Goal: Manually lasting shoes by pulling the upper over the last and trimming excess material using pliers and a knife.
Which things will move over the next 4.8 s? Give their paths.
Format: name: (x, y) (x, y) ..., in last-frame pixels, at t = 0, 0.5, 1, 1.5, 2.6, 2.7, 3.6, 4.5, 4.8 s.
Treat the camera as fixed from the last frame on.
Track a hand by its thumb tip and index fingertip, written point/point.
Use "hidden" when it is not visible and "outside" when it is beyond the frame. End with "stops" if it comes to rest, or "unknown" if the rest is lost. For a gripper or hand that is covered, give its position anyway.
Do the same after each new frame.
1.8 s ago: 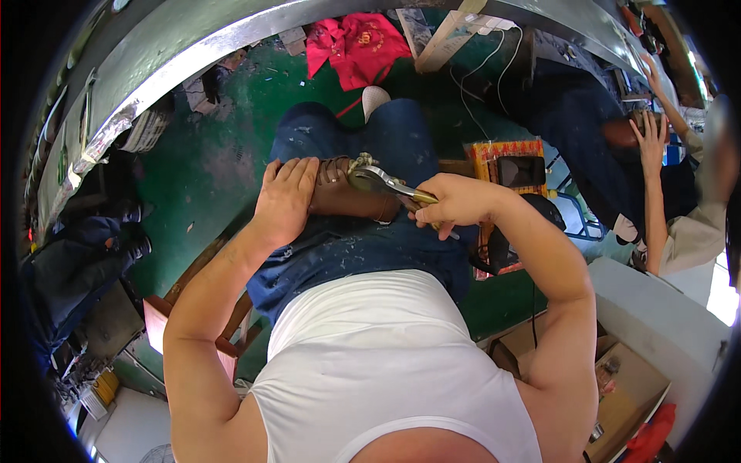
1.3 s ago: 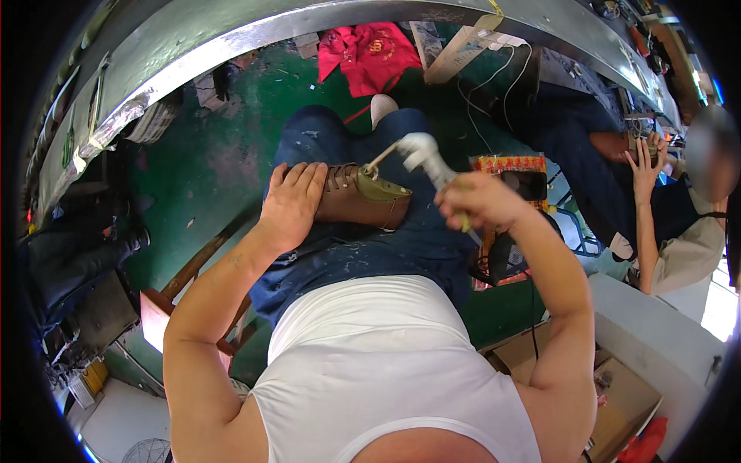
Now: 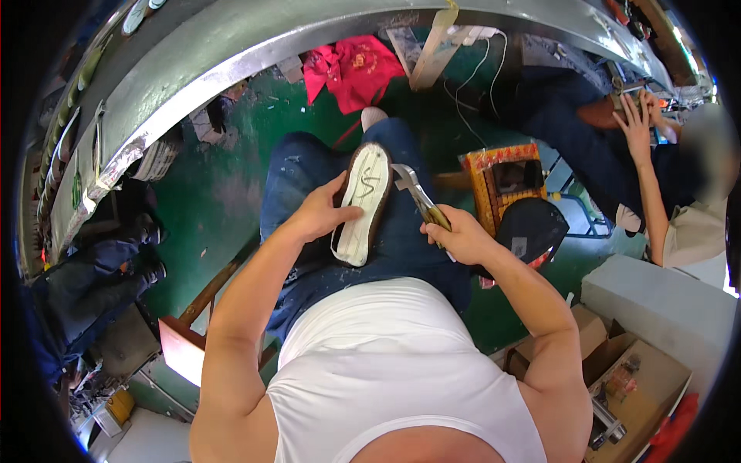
metal lasting pliers: (421, 201) (398, 206) (394, 199) (388, 211) (402, 225) (394, 230) (403, 242) (453, 140) (513, 12)
brown leather shoe on last: (364, 203) (362, 207) (369, 206) (368, 201) (368, 199) (369, 200) (375, 200) (361, 158) outside
left hand: (364, 213)/(356, 173) (345, 197)/(340, 202) (342, 180)/(344, 186) (362, 186)/(359, 173) (379, 186)/(371, 180) (381, 187)/(373, 181) (366, 230)/(344, 193) (334, 211)/(336, 171) outside
right hand: (426, 227)/(426, 223) (415, 233)/(420, 229) (413, 222)/(422, 224) (392, 239)/(394, 242) (420, 245)/(423, 238) (414, 246)/(417, 233) (422, 251)/(436, 250) (459, 161)/(455, 166) (513, 30)/(525, 28)

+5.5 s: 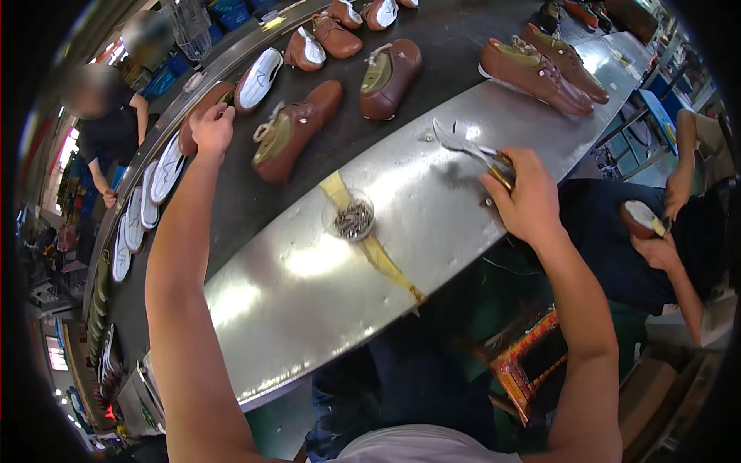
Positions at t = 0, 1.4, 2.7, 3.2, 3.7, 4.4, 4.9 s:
metal lasting pliers: (477, 153) (473, 224) (393, 426) (406, 453) (411, 452) (411, 455) (398, 428)
brown leather shoe on last: (206, 113) (169, 145) hidden hidden hidden hidden hidden
brown leather shoe on last: (257, 79) (190, 374) (376, 461) (379, 461) (379, 460) (387, 458) (384, 450)
brown leather shoe on last: (304, 49) (160, 376) (170, 391) stops
left hand: (226, 104)/(223, 103) (189, 419)/(180, 409) (362, 449)/(348, 417) (360, 447)/(351, 414) (358, 444)/(352, 414) (372, 442)/(361, 413) (364, 428)/(355, 409)
right hand: (490, 177)/(506, 153) (475, 249)/(489, 217) (400, 444)/(405, 429) outside outside/(416, 461) outside/(412, 462) (406, 443)/(412, 434)

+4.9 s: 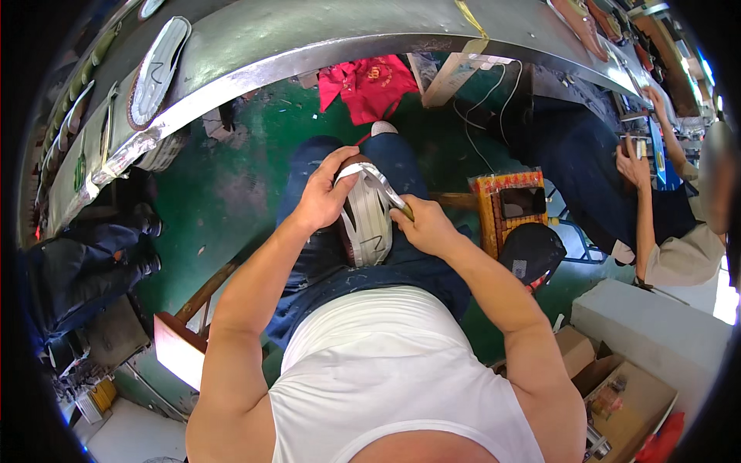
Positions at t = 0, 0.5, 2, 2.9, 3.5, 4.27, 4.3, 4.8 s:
metal lasting pliers: (388, 192) (394, 191) (425, 183) (471, 188) (400, 206) (384, 187) (383, 187) (418, 212)
brown leather shoe on last: (365, 213) (367, 211) (387, 215) (386, 190) (351, 223) (352, 228) (352, 228) (359, 223)
left hand: (354, 176)/(355, 151) (360, 163)/(362, 150) (340, 162)/(343, 166) (366, 206)/(360, 161) (325, 245)/(336, 200) (354, 244)/(344, 201) (354, 244)/(345, 201) (361, 242)/(353, 196)
right hand: (391, 214)/(396, 210) (409, 219)/(418, 213) (409, 214)/(406, 202) (460, 214)/(461, 209) (425, 234)/(423, 234) (415, 169)/(401, 156) (414, 170)/(403, 158) (465, 218)/(447, 196)

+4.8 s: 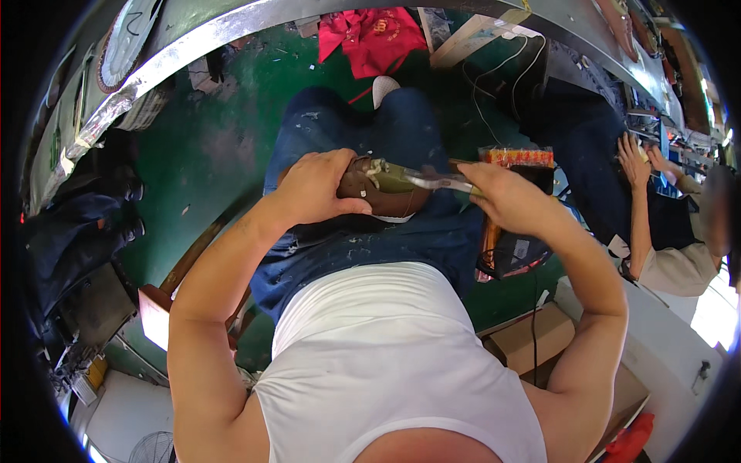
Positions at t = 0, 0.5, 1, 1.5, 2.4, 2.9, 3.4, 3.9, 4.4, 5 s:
metal lasting pliers: (428, 182) (412, 179) (411, 148) (472, 165) (403, 191) (403, 163) (421, 139) (402, 186) (461, 177) (412, 187)
brown leather shoe on last: (361, 190) (367, 187) (366, 176) (371, 172) (384, 179) (387, 170) (389, 173) (381, 174) (388, 147) (379, 183)
left hand: (363, 211)/(355, 159) (362, 206)/(353, 157) (370, 206)/(361, 146) (349, 214)/(350, 138) (363, 167)/(374, 160) (367, 172)/(363, 146) (386, 185)/(392, 151) (369, 198)/(345, 165) (392, 155)/(378, 75) (355, 173)/(354, 170)
right hand: (478, 194)/(462, 169) (451, 184)/(441, 149) (423, 158)/(395, 168) (461, 190)/(449, 181) (431, 220)/(433, 204) (430, 182)/(432, 167) (425, 164)/(430, 162) (415, 200)/(423, 200) (462, 189)/(449, 195) (420, 215)/(425, 213)

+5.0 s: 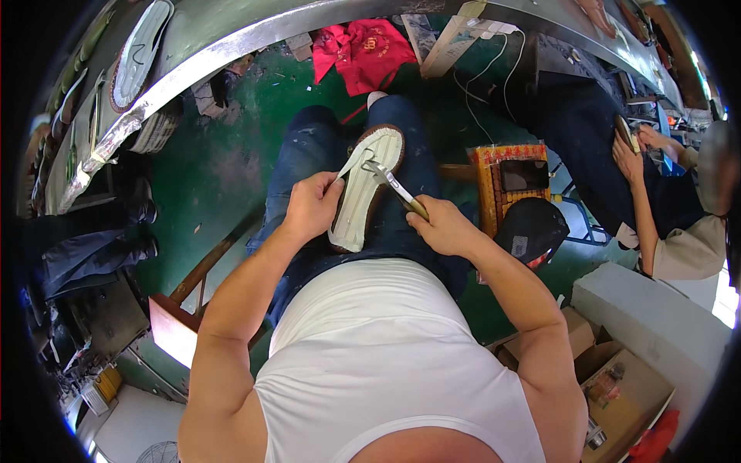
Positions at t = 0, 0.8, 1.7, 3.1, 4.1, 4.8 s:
metal lasting pliers: (398, 190) (402, 190) (390, 182) (387, 150) (398, 218) (434, 235)
left hand: (342, 179)/(343, 177) (365, 180)/(357, 191) (358, 157)/(363, 147) (379, 164)/(376, 160) (372, 180)/(367, 160) (362, 197)/(351, 177)
right hand: (407, 216)/(414, 215) (418, 222)/(419, 220) (393, 203)/(393, 209) (400, 163)/(417, 173) (421, 228)/(427, 222) (445, 255)/(454, 258)

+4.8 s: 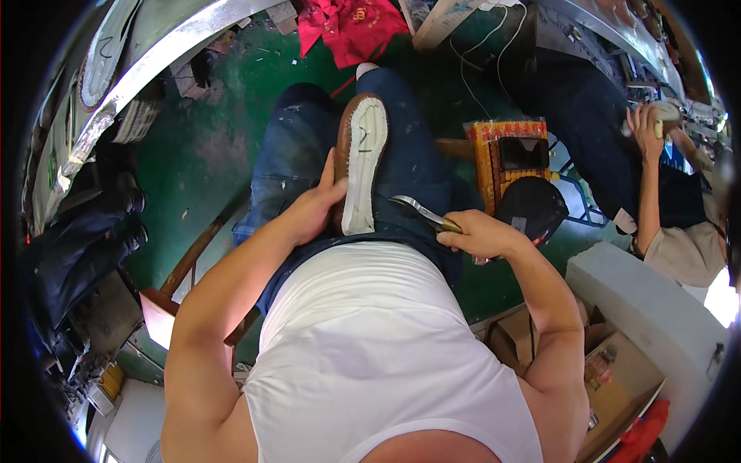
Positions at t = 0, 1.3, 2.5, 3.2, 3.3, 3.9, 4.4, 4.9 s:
metal lasting pliers: (428, 215) (393, 156) (391, 114) (393, 114) (391, 121) (398, 158) (403, 152) (415, 144)
brown leather shoe on last: (109, 49) (109, 49) (109, 49) (109, 49) (109, 49) (112, 27) (138, 129) (342, 144)
right hand: (440, 237)/(450, 239) (407, 163)/(393, 183) (407, 113)/(390, 139) (409, 115)/(390, 142) (406, 123)/(388, 151) (410, 160)/(394, 184) (415, 153)/(398, 176) (412, 177)/(410, 175)

